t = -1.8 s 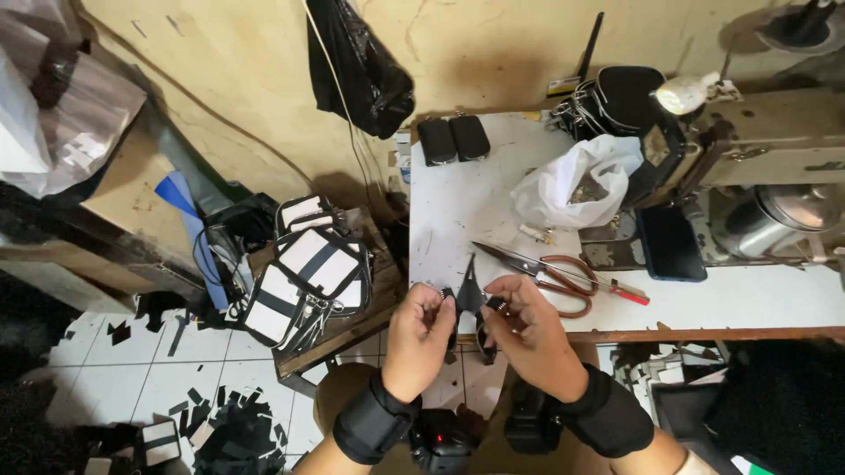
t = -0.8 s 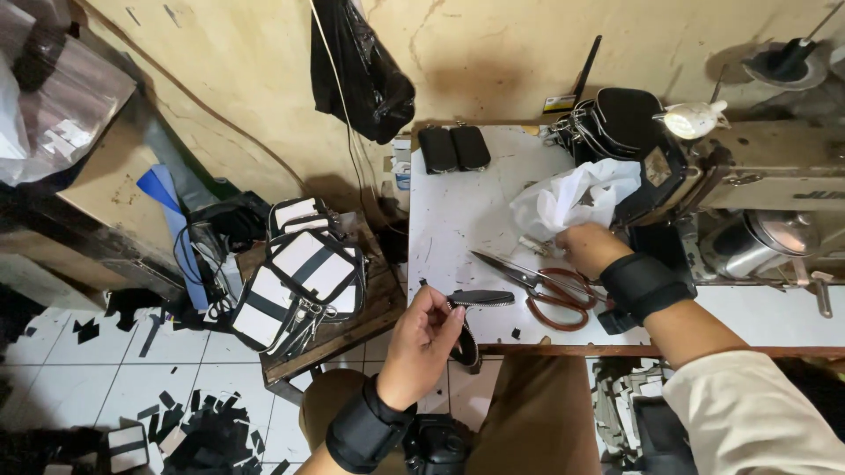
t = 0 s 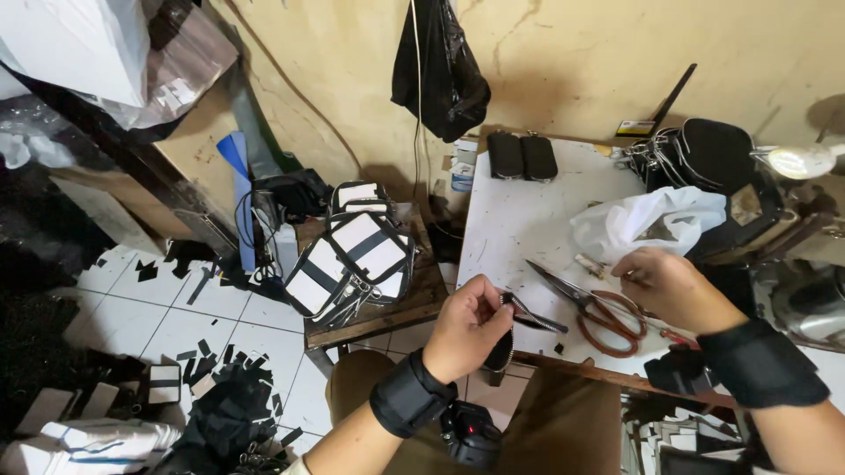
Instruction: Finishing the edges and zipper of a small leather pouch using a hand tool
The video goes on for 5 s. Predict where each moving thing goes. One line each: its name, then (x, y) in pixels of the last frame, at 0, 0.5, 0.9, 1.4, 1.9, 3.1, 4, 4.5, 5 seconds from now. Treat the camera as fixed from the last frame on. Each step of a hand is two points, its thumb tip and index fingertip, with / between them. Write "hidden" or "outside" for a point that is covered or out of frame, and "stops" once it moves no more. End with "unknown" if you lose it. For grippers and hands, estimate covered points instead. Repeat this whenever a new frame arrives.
small black zippered leather pouch: (508, 332) (506, 360) (513, 362) (513, 372) (507, 375) (517, 342) (515, 354) stops
small metal zipper slider: (626, 274) (525, 331) (523, 317) (522, 315) (518, 320) (526, 319) (528, 318) (524, 323) (521, 322)
left hand: (510, 307)/(494, 316) (523, 322)/(498, 311) (520, 327)/(508, 319) (526, 332)/(524, 328) (523, 336)/(520, 323) (522, 321)/(523, 326) (519, 320)/(522, 324) (516, 322)/(521, 323) (512, 322)/(517, 325)
right hand: (627, 285)/(616, 281) (532, 340)/(526, 337) (531, 328)/(525, 316) (529, 324)/(523, 315) (529, 324)/(517, 322) (541, 330)/(545, 311) (530, 338)/(538, 328) (530, 336)/(528, 329) (529, 336)/(526, 332)

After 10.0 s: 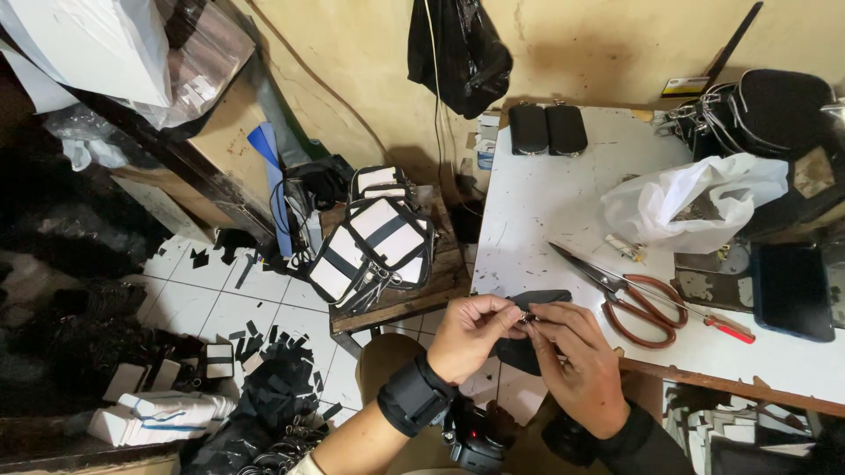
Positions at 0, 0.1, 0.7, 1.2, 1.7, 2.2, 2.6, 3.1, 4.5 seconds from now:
small black zippered leather pouch: (522, 346) (522, 346) (522, 345) (516, 343) (503, 341) (498, 337) (492, 337) (487, 350) (497, 319)
red-handled screwdriver: (702, 318) (702, 318) (702, 318) (702, 318) (702, 318) (706, 315) (708, 312) (696, 303) (653, 332)
small metal zipper slider: (528, 317) (528, 317) (526, 312) (523, 308) (517, 303) (516, 296) (515, 297) (521, 316) (510, 378)
left hand: (519, 313)/(525, 319) (520, 313)/(526, 318) (530, 313)/(531, 323) (522, 302)/(525, 312) (513, 292)/(516, 305) (510, 277)/(513, 289) (519, 281)/(504, 297) (531, 299)/(516, 316) (498, 255)/(504, 283)
right hand: (530, 333)/(529, 328) (531, 332)/(529, 326) (531, 328)/(530, 325) (527, 323)/(525, 315) (597, 280)/(596, 269) (614, 264)/(610, 261) (582, 300)/(573, 294) (527, 322)/(552, 321) (501, 371)/(547, 370)

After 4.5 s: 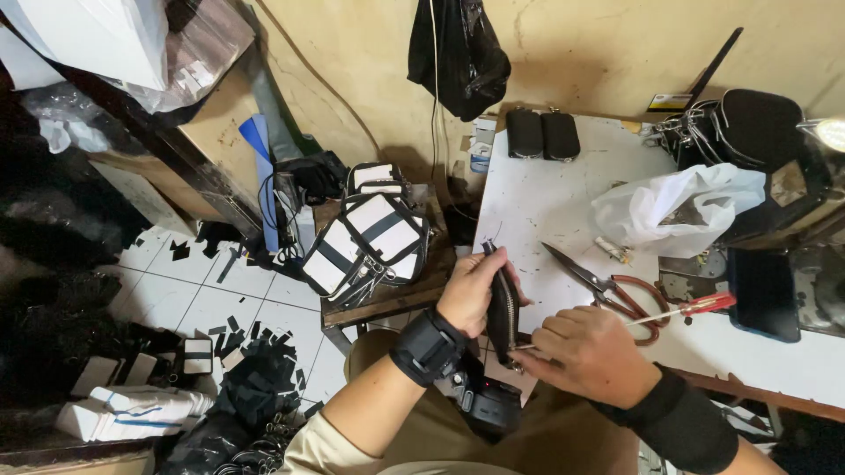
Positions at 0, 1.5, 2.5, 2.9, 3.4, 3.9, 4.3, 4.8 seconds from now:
small black zippered leather pouch: (502, 309) (520, 305) (523, 311) (518, 312) (526, 323) (520, 327) (525, 331) (530, 329)
red-handled screwdriver: (656, 317) (674, 325) (670, 321) (668, 322) (669, 311) (673, 308) (676, 304) (689, 337)
small metal zipper slider: (514, 365) (532, 374) hidden hidden hidden hidden hidden (521, 293)
left hand: (505, 248)/(510, 275) (529, 362)/(528, 261) (537, 356)/(508, 247) (535, 349)/(527, 267) (540, 334)/(534, 277) (536, 328)/(526, 281) (538, 333)/(535, 290) (532, 305)/(513, 292)
right hand: (510, 355)/(554, 355) (524, 337)/(566, 343) (534, 315)/(575, 328) (528, 322)/(572, 334) (541, 304)/(575, 318) (540, 303)/(575, 317) (543, 298)/(576, 311) (544, 315)/(569, 303)

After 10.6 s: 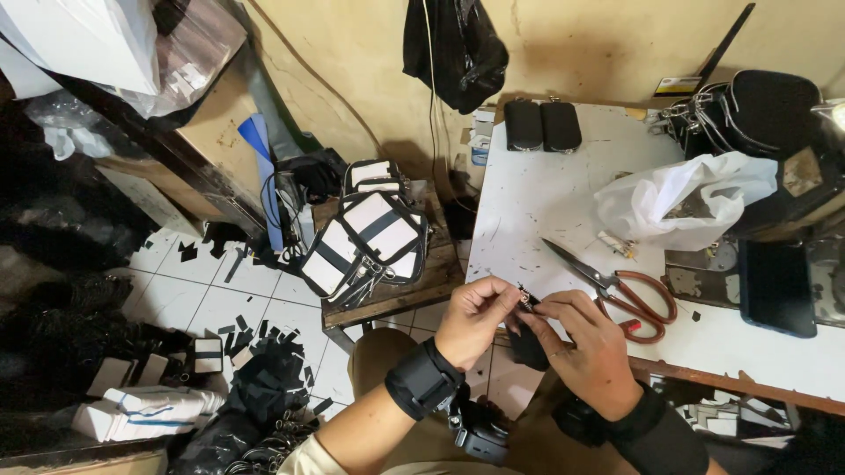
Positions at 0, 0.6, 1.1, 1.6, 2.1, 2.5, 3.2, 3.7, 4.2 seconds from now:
small black zippered leather pouch: (527, 338) (518, 334) (518, 337) (526, 339) (529, 337) (530, 333) (527, 332) (521, 330) (505, 336)
red-handled screwdriver: (629, 326) (629, 326) (629, 326) (629, 326) (629, 326) (629, 326) (629, 326) (663, 322) (703, 305)
right hand: (527, 318)/(538, 311) (547, 310)/(543, 293) (542, 315)/(540, 297) (536, 319)/(541, 313) (536, 322)/(536, 315) (536, 320)/(535, 314) (532, 313)/(533, 311) (565, 325)/(554, 315) (540, 308)/(552, 311)

